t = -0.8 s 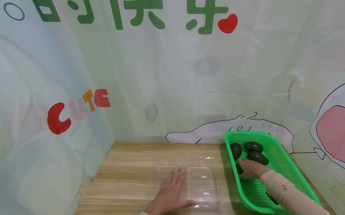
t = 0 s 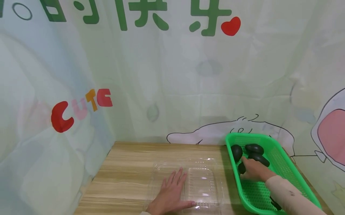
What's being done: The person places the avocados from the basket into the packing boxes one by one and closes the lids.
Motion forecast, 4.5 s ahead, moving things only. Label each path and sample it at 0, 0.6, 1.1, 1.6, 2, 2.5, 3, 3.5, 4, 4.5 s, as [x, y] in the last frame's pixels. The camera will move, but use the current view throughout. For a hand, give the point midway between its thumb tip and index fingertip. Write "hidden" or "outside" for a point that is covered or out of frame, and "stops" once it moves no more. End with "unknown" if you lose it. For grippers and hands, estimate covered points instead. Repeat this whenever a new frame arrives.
dark green avocado: [243, 168] [246, 161] [245, 161] [223, 169] [202, 177] [192, 184] [192, 188] [195, 192] stops
right hand: [232, 166] [236, 161] [233, 160] [211, 169] [191, 176] [183, 182] [185, 182] [189, 178] [212, 161] [239, 151]

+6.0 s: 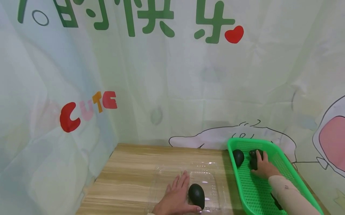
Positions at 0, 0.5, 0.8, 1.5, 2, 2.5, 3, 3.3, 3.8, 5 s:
dark green avocado: [255, 162] [255, 162] [255, 160] [256, 160] [255, 159] [256, 158] [249, 161] [233, 170] [210, 184] [209, 194]
right hand: [247, 159] [246, 159] [247, 159] [247, 160] [245, 158] [246, 157] [239, 158] [224, 166] [201, 180] [199, 185]

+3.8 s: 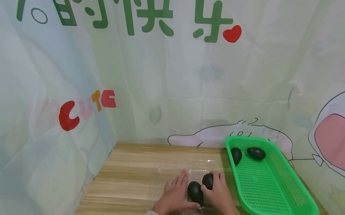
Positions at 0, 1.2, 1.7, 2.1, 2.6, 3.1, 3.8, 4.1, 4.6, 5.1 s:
dark green avocado: [209, 182] [208, 191] [211, 194] stops
right hand: [200, 178] [197, 183] [204, 174] [220, 163] [234, 156] [239, 154] [242, 152] [245, 153] [246, 156] [245, 158]

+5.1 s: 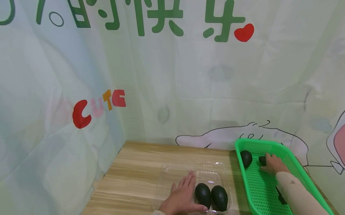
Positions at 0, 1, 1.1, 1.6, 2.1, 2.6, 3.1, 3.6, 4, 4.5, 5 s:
dark green avocado: [264, 161] [263, 158] [263, 158] [264, 159] [245, 165] [219, 169] [205, 170] [204, 172] stops
right hand: [255, 161] [254, 158] [255, 157] [254, 159] [235, 163] [210, 168] [197, 168] stops

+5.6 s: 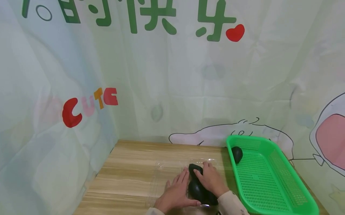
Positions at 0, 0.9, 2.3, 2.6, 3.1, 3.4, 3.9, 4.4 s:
right hand: [193, 165] [222, 153] [232, 149] [231, 150] [227, 153] [227, 155] stops

